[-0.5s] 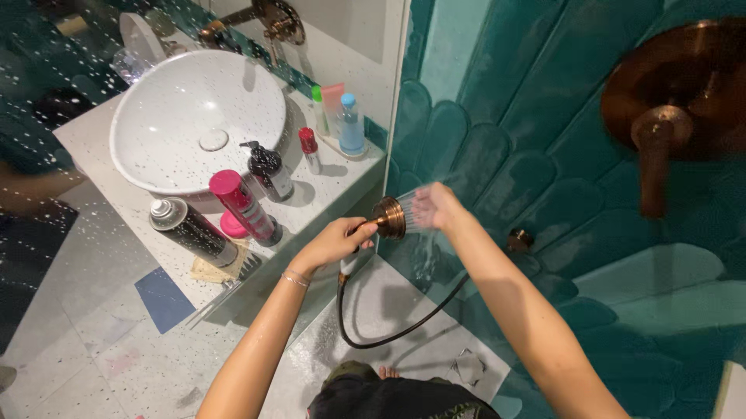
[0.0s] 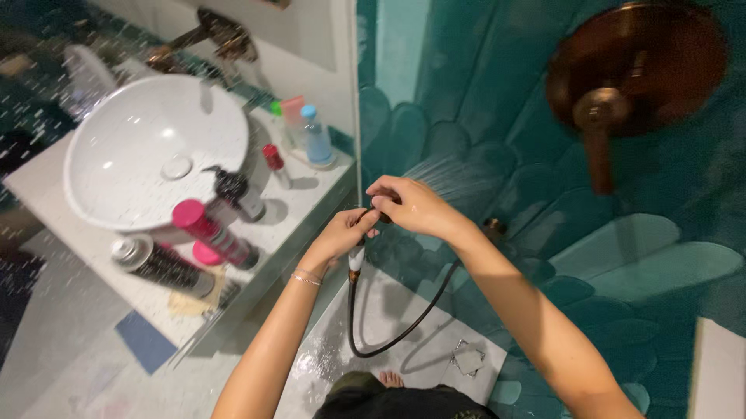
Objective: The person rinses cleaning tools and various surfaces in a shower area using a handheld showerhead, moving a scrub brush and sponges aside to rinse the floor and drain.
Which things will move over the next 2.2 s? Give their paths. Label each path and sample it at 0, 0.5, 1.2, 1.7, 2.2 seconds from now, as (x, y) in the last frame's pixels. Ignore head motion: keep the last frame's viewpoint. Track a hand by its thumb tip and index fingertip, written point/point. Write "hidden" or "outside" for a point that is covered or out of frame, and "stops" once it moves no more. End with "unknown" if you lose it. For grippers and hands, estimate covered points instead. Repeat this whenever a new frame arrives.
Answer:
copper handheld showerhead with hose: (377, 213) (485, 87) (457, 218) (485, 186) outside
copper shower valve lever: (598, 155) (598, 155) (592, 134) (603, 150) (603, 150)
left hand: (376, 214)/(376, 228) (460, 104)/(469, 132) (447, 227)/(442, 249) (489, 207)/(491, 220) outside
right hand: (375, 202)/(371, 202) (586, 152)/(581, 132) (596, 154)/(596, 164) (477, 253)/(495, 220) outside

